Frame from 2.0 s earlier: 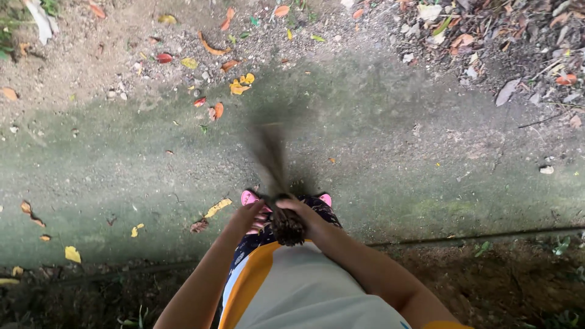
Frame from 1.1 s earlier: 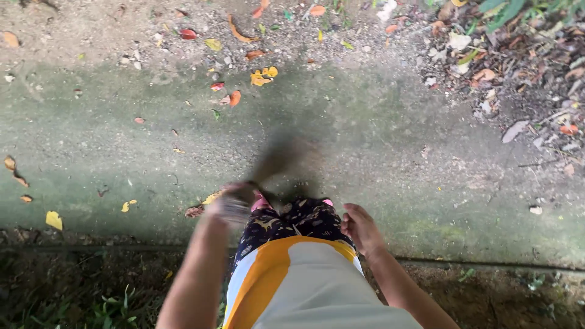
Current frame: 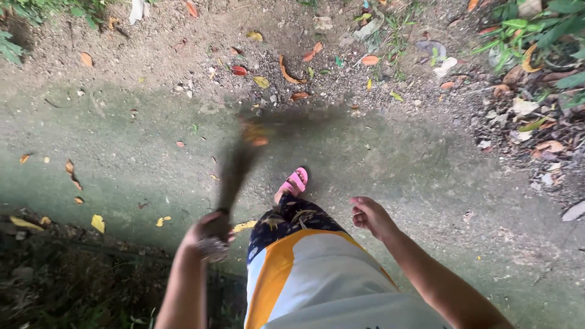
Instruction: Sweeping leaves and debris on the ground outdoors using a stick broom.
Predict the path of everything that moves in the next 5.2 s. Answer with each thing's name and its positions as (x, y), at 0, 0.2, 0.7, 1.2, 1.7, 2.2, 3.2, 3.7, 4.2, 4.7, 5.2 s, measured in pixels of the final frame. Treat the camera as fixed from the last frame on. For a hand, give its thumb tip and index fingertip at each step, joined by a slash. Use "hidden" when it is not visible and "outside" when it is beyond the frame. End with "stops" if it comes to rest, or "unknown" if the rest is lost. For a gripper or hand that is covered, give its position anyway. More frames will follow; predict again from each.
stick broom: (230, 192) (177, 188) (399, 183) (366, 162) (363, 125) (256, 107) (237, 153) (133, 123) (116, 178) (99, 126) (117, 71)
left hand: (221, 215)/(229, 219) (191, 216)/(198, 216) (373, 201)/(374, 209) (375, 177)/(374, 186) (378, 144)/(378, 149) (271, 119)/(282, 126) (214, 174)/(227, 174) (148, 159)/(154, 157) (104, 191)/(112, 197) (107, 151)/(115, 148) (107, 91)/(114, 100)
right hand: (356, 204)/(350, 202) (345, 193)/(340, 191) (373, 213)/(365, 211) (369, 237)/(361, 229) (370, 247)/(364, 240) (312, 239)/(305, 241) (282, 228)/(279, 222) (269, 223)/(266, 220) (237, 191)/(238, 191) (197, 158)/(196, 158) (187, 118)/(187, 121)

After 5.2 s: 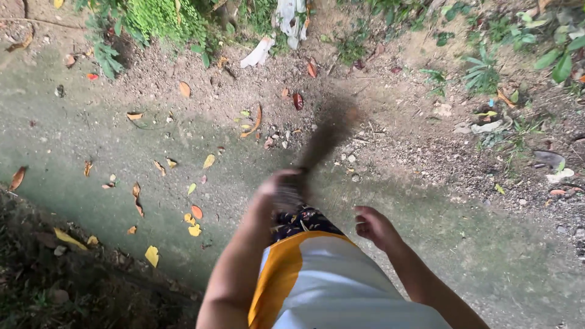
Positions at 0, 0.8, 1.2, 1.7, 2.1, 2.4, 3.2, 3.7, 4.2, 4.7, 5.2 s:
stick broom: (313, 155) (276, 114) (190, 162) (128, 166) (147, 168) (80, 209) (141, 110) (52, 119) (65, 66) (50, 87) outside
left hand: (297, 173)/(302, 183) (267, 134)/(275, 140) (180, 186)/(190, 187) (136, 172)/(141, 176) (137, 188)/(151, 188) (75, 213)/(90, 213) (132, 127)/(141, 134) (41, 144)/(59, 143) (53, 81)/(67, 82) (45, 102)/(58, 104) outside/(1, 110)
right hand: (363, 210)/(355, 209) (339, 193)/(334, 193) (291, 204)/(288, 204) (276, 196)/(277, 197) (256, 180)/(255, 182) (225, 168)/(223, 169) (196, 132)/(195, 135) (163, 127)/(163, 132) (167, 137)/(170, 141) (112, 136)/(116, 141) (120, 144)/(127, 151)

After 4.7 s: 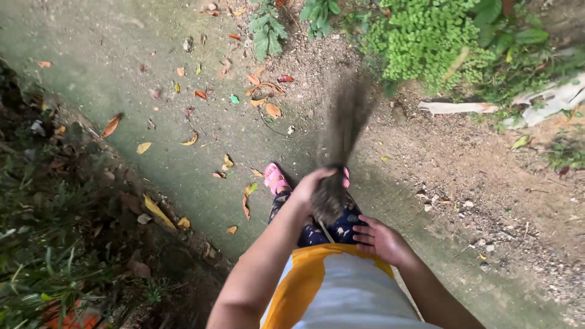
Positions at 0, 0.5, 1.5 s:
stick broom: (339, 151) (232, 118) (293, 129)
left hand: (331, 169)/(340, 174) (235, 140)/(244, 137) (284, 150)/(291, 152)
right hand: (373, 222)/(360, 218) (369, 226)/(359, 225) (355, 226)/(346, 224)

